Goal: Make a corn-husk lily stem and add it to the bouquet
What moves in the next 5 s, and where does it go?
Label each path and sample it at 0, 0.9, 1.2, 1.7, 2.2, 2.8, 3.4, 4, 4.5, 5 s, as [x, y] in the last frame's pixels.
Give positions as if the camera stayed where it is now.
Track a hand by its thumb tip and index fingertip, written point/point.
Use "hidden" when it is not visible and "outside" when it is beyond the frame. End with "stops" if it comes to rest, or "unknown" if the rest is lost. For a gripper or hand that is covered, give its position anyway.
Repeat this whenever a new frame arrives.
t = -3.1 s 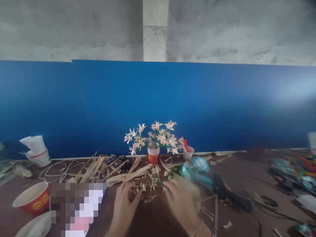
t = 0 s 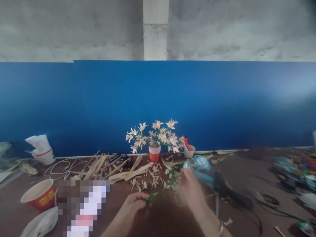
corn-husk lily on a green-taped stem: [170, 184] [163, 179] [163, 187] [166, 184] [171, 182] [169, 174] [142, 182] [152, 194] [161, 176] [163, 171]
left hand: [148, 203]/[150, 200] [145, 190]/[145, 192] [151, 194]/[150, 202] [149, 194]/[148, 191] [154, 198]/[153, 206] [152, 197]/[151, 201] [146, 190]/[149, 190] [158, 203]/[155, 203] [162, 191]/[159, 189] [154, 177]/[155, 176]
right hand: [184, 171]/[184, 170] [168, 180]/[164, 183] [167, 180]/[162, 185] [169, 179]/[165, 184] [158, 191]/[160, 202] [159, 193]/[157, 201] outside [151, 185]/[152, 192] [161, 170]/[158, 175] [162, 167]/[158, 170]

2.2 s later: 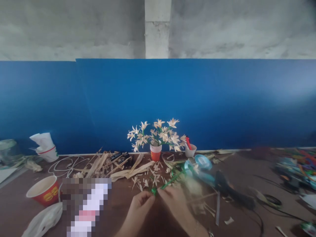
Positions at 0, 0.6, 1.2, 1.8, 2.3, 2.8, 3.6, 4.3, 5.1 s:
corn-husk lily on a green-taped stem: [172, 180] [170, 173] [143, 180] [153, 191] [162, 174] [164, 170] [161, 171] [166, 167] [163, 167]
left hand: [155, 196]/[154, 204] [153, 195]/[152, 198] [147, 187]/[151, 188] [159, 200]/[156, 201] [163, 189]/[160, 187] [155, 175]/[156, 174] [162, 174]/[160, 184] [160, 175]/[163, 185] [165, 181]/[165, 196]
right hand: [159, 189]/[161, 200] [160, 191]/[158, 199] outside [152, 183]/[153, 190] [162, 168]/[159, 174] [163, 165]/[159, 168] [162, 171]/[155, 171] [168, 163]/[164, 167] [165, 163]/[161, 170]

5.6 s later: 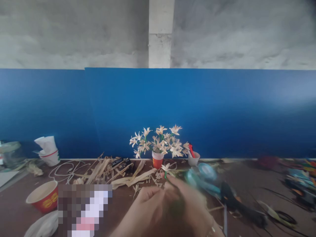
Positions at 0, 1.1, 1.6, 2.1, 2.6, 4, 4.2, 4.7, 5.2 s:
corn-husk lily on a green-taped stem: [165, 177] [166, 177] [158, 182] [164, 186] [166, 188] [166, 189] [164, 187] [159, 182] [139, 170]
left hand: [168, 191]/[166, 208] [168, 185]/[169, 191] [162, 182]/[156, 185] [165, 186]/[162, 195] [171, 190]/[165, 196] [170, 194]/[163, 198] [166, 188]/[162, 195] [160, 183]/[154, 188] [140, 167]/[136, 172]
right hand: [168, 172]/[166, 181] [164, 179]/[164, 186] [161, 186]/[162, 194] [162, 188]/[158, 174] [165, 188]/[165, 175] [162, 187]/[168, 190] [162, 188]/[164, 186] [160, 193]/[164, 192] [170, 193]/[183, 190]

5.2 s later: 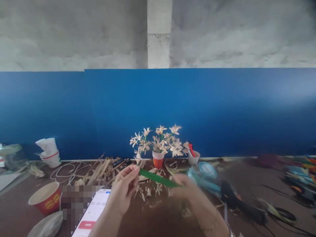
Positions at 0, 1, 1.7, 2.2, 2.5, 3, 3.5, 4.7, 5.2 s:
corn-husk lily on a green-taped stem: [139, 170] [166, 189] [165, 186] [164, 185] [165, 183] [156, 178] [163, 182] stops
left hand: [140, 167]/[137, 172] [168, 192]/[160, 195] [166, 195]/[161, 200] [167, 190]/[160, 197] [162, 190]/[162, 198] [157, 182]/[152, 187] [164, 191]/[159, 193] [165, 188]/[158, 192] [163, 187]/[158, 190]
right hand: [170, 192]/[184, 189] [161, 190]/[167, 196] [160, 190]/[170, 192] [161, 188]/[165, 190] [160, 184]/[167, 188] [159, 187]/[164, 193] [161, 184]/[163, 188] [160, 181]/[165, 187] [160, 182]/[160, 184]

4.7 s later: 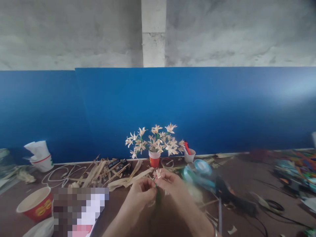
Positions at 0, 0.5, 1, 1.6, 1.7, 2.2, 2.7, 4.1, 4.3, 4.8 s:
corn-husk lily on a green-taped stem: [157, 180] [158, 180] [159, 180] [159, 179] [158, 179] [160, 179] [153, 176] [160, 180] [162, 177] [155, 173]
left hand: [161, 187]/[154, 191] [159, 186]/[154, 190] [160, 184]/[154, 191] [157, 189]/[157, 193] [158, 188]/[156, 192] [157, 186]/[158, 194] [155, 180]/[152, 186] [160, 188]/[160, 194] [162, 187]/[160, 193] [156, 181]/[152, 186]
right hand: [156, 180]/[161, 186] [156, 182]/[156, 184] [157, 181]/[158, 183] [157, 181]/[159, 183] [156, 182]/[156, 183] [159, 181]/[164, 185] [156, 184]/[154, 184] [156, 181]/[163, 186] [157, 180]/[164, 186] [155, 183]/[159, 189]

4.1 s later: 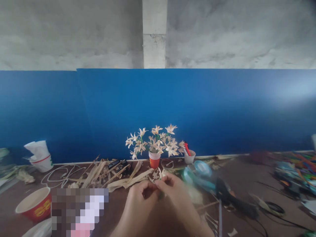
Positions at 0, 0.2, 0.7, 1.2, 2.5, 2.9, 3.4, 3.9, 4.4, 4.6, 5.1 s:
corn-husk lily on a green-taped stem: [160, 181] [162, 178] [155, 174] [158, 179] [155, 174] [149, 173] [159, 178] [162, 176] [162, 177] [150, 171] [153, 173]
left hand: [160, 189]/[160, 195] [162, 188]/[161, 194] [156, 181]/[152, 186] [159, 186]/[155, 191] [155, 180]/[151, 187] [150, 178]/[146, 185] [159, 184]/[154, 192] [160, 187]/[159, 192] [158, 186]/[159, 192] [151, 177]/[150, 182] [153, 179]/[147, 184]
right hand: [156, 182]/[163, 187] [157, 181]/[164, 187] [155, 184]/[159, 190] [157, 184]/[156, 185] [154, 186]/[160, 191] [151, 194]/[156, 194] [156, 182]/[155, 185] [157, 180]/[164, 189] [157, 180]/[163, 186] [161, 186]/[157, 186] [167, 194]/[165, 198]

